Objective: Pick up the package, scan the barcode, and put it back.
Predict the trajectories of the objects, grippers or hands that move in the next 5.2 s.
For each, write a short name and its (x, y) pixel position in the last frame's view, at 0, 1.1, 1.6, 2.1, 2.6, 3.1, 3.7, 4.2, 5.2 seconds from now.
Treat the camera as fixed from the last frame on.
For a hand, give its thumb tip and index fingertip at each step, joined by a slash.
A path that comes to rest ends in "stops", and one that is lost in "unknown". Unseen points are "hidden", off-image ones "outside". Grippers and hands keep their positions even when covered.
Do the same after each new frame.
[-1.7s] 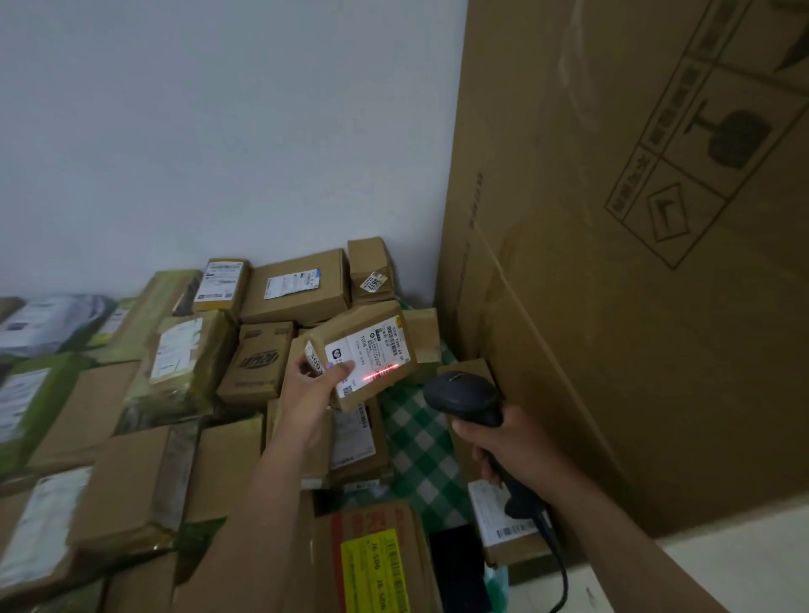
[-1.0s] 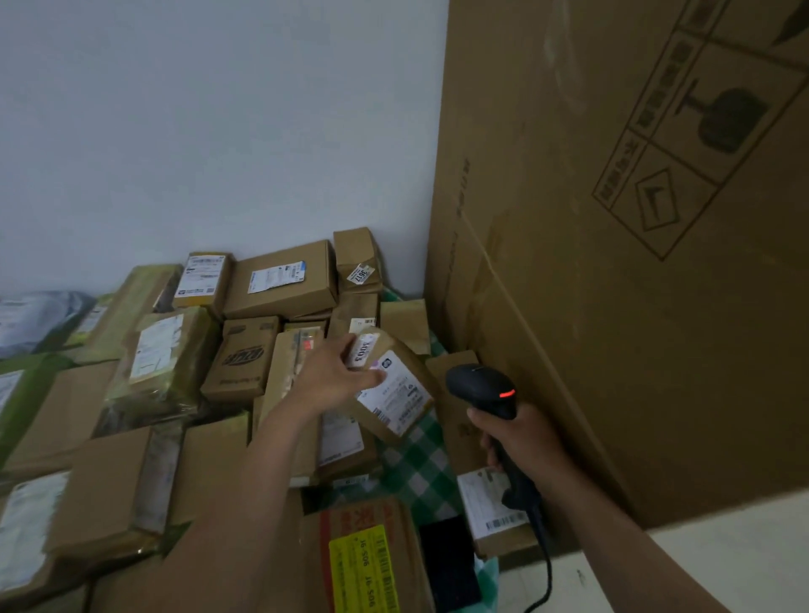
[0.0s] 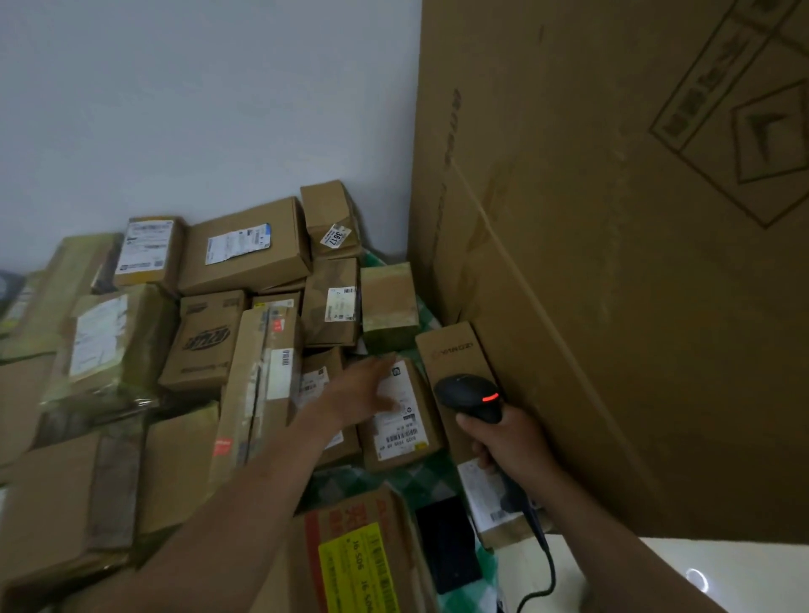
black barcode scanner: (475, 404) (424, 393) (475, 383) (454, 352) (445, 306) (446, 321) (429, 325) (429, 331) (461, 298)
small cardboard box with white and yellow label: (399, 415) (402, 519) (402, 519) hidden hidden hidden hidden hidden hidden
long taped cardboard box with red stickers: (259, 389) (279, 381) (385, 388) (412, 397) (407, 407) stops
yellow tape-wrapped box: (389, 305) (389, 305) (389, 305) (389, 305) (389, 305) (394, 297) (392, 295) (393, 295) (371, 261)
left hand: (396, 409)/(396, 357) (314, 414)/(254, 379) (421, 411)/(362, 384) (418, 433)/(368, 390) (379, 304)/(364, 277) (394, 306)/(379, 264) (386, 294)/(381, 268) (388, 299)/(383, 267) (353, 269)/(337, 239)
right hand: (458, 418)/(466, 432) (404, 413)/(417, 430) (452, 398)/(461, 408) (429, 369)/(441, 382) (423, 319)/(435, 333) (429, 333)/(437, 346) (401, 352)/(431, 337) (405, 361)/(432, 350) (433, 314)/(439, 330)

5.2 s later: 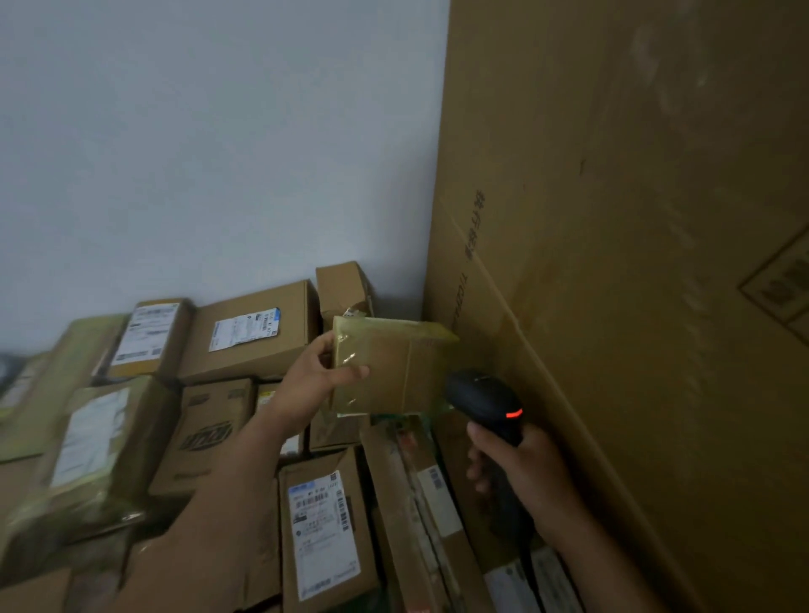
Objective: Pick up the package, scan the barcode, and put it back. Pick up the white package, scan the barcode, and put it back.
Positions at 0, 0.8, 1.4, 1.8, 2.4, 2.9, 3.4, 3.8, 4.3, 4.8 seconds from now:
black barcode scanner: (492, 411) (502, 433) (468, 437) (460, 442) (495, 407) (488, 410) (476, 416) (440, 342) (435, 338) (452, 341)
yellow tape-wrapped box: (392, 368) (364, 468) (325, 426) (275, 430) (328, 384) (402, 363) (408, 388) stops
small cardboard box with large label and number sticker: (344, 291) (344, 291) (344, 291) (344, 291) (344, 291) (344, 291) (344, 291) (345, 298) (345, 296) (375, 352)
left hand: (371, 372)/(354, 334) (270, 420)/(301, 410) (310, 476)/(249, 397) (287, 468)/(198, 398) (320, 410)/(261, 355) (389, 358)/(389, 320) (392, 393)/(402, 369) (357, 315)/(332, 288) (366, 302)/(328, 294) (329, 335)/(353, 337)
right hand: (462, 430)/(468, 447) (473, 452)/(456, 427) (435, 469)/(441, 474) (432, 467)/(453, 500) (463, 423)/(477, 458) (464, 424)/(470, 444) (454, 429)/(463, 446) (418, 351)/(428, 374) (416, 347)/(423, 364) (431, 358)/(429, 372)

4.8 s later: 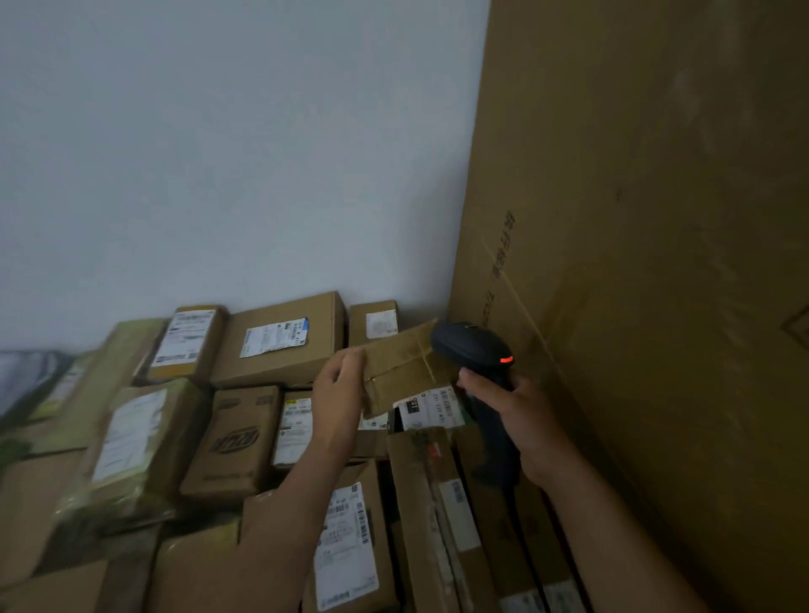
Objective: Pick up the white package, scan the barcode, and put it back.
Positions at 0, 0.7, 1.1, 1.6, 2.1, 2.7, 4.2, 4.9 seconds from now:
black barcode scanner: (480, 360) (485, 384) (470, 403) (459, 404) (447, 391) (476, 354) (495, 358) (460, 404)
small cardboard box with large label and number sticker: (402, 367) (358, 384) (332, 390) (328, 391) (334, 448) (323, 445) stops
small cardboard box with wraparound label: (374, 322) (374, 322) (374, 322) (374, 322) (374, 322) (374, 322) (413, 383) (310, 369)
left hand: (358, 348)/(381, 351) (344, 422)/(322, 398) (321, 426)/(294, 404) (321, 426)/(285, 399) (313, 408)/(310, 401) (389, 356)/(377, 331) (397, 390)/(351, 355) (307, 387)/(232, 339)
right hand: (459, 376)/(455, 390) (458, 404)/(468, 432) (444, 426)/(457, 451) (437, 423)/(456, 458) (428, 408)/(442, 437) (456, 360)/(462, 388) (466, 372)/(457, 372) (439, 426)/(459, 457)

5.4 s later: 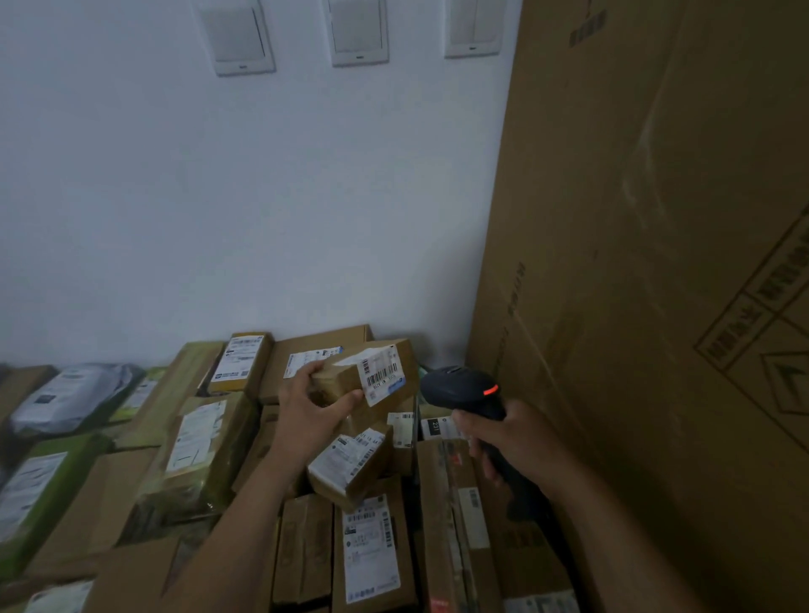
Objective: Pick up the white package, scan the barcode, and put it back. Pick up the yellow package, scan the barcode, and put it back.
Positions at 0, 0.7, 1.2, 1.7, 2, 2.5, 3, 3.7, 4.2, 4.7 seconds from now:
black barcode scanner: (469, 397) (493, 359) (487, 371) (479, 373) (461, 374) (463, 371) (484, 378) (474, 386) (474, 395) (474, 395)
small cardboard box with large label and number sticker: (349, 464) (349, 464) (349, 464) (349, 464) (349, 464) (386, 372) (411, 336) (402, 337) stops
small cardboard box with wraparound label: (368, 377) (414, 337) (411, 337) (406, 350) (405, 374) stops
flat cardboard box with small pale label: (399, 436) (399, 436) (399, 436) (399, 436) (399, 436) (399, 436) (399, 436) (393, 420) (395, 423) (399, 405)
left hand: (357, 394)/(323, 361) (430, 363)/(395, 340) (427, 376)/(390, 355) (414, 383)/(393, 367) (398, 413)/(372, 392) (398, 381)/(367, 350) (425, 349)/(399, 328) (419, 423)/(371, 400) (425, 448)/(361, 419) (388, 421)/(377, 405)
right hand: (452, 413)/(469, 438) (474, 364)/(477, 386) (470, 378)/(473, 397) (463, 379)/(469, 399) (444, 380)/(451, 398) (446, 381)/(455, 399) (466, 385)/(471, 404) (458, 395)/(465, 415) (458, 405)/(466, 424) (458, 406)/(467, 427)

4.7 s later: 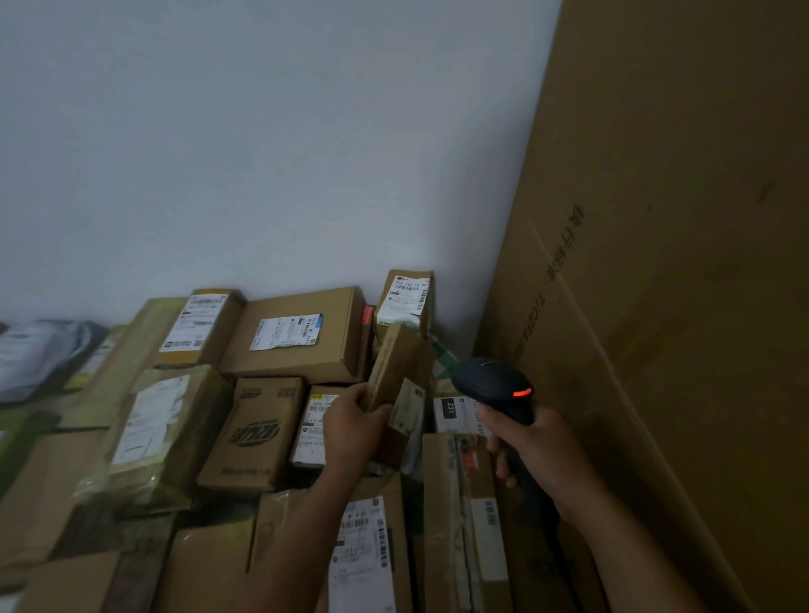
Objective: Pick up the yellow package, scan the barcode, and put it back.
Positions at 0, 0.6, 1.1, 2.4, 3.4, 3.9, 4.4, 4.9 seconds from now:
black barcode scanner: (499, 393) (449, 455) (442, 471) (516, 419) (505, 432) (529, 460) (514, 518) (494, 546)
flat cardboard box with small pale label: (399, 392) (329, 393) (331, 399) (488, 496) (485, 507) stops
white plastic mailer package: hidden (386, 436) (386, 436) (386, 436) (395, 381) (431, 501) (367, 541) (288, 517)
left hand: (386, 407)/(373, 385) (307, 376)/(301, 358) (304, 383)/(299, 361) (455, 475)/(450, 467) (412, 405)/(356, 368) (405, 466)/(421, 448) (368, 522)/(343, 495) (312, 515)/(280, 501)
right hand: (477, 407)/(488, 436) (432, 488)/(445, 484) (424, 505)/(437, 495) (491, 430)/(505, 464) (481, 446)/(494, 472) (502, 471)/(476, 456) (466, 550)/(467, 541) (469, 600)/(480, 598)

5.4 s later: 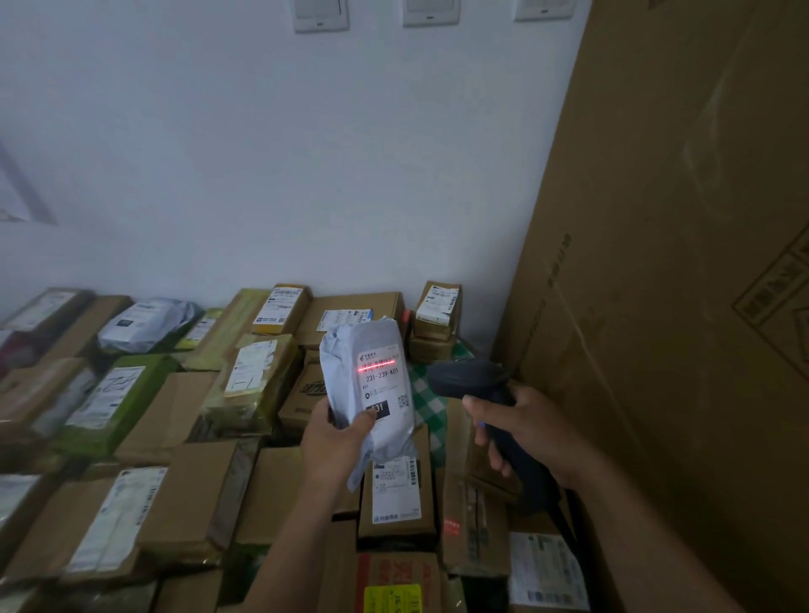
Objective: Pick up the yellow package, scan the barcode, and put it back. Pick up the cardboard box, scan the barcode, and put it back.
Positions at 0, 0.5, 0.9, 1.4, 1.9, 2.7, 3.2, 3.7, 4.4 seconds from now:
black barcode scanner: (480, 388) (485, 368) (507, 357) (520, 364) (534, 383) (521, 389) (518, 390) (462, 427) (465, 460)
flat cardboard box with small pale label: (487, 461) (487, 461) (487, 461) (487, 461) (487, 461) (415, 361) (427, 384) stops
white plastic mailer package: (369, 389) (421, 372) (418, 365) (429, 368) (437, 370) (451, 360) hidden hidden hidden
left hand: (375, 407)/(351, 398) (416, 380)/(411, 373) (421, 376)/(392, 359) (442, 387)/(415, 364) (442, 378)/(431, 371) (398, 360)/(389, 352) (417, 389)/(407, 374) (381, 455)/(372, 419) (398, 470)/(392, 446)
right hand: (459, 399)/(472, 429) (463, 375)/(455, 373) (490, 364)/(480, 374) (506, 367)/(497, 381) (513, 386)/(513, 403) (503, 394)/(501, 410) (500, 397)/(501, 413) (446, 440)/(452, 453) (450, 470)/(458, 482)

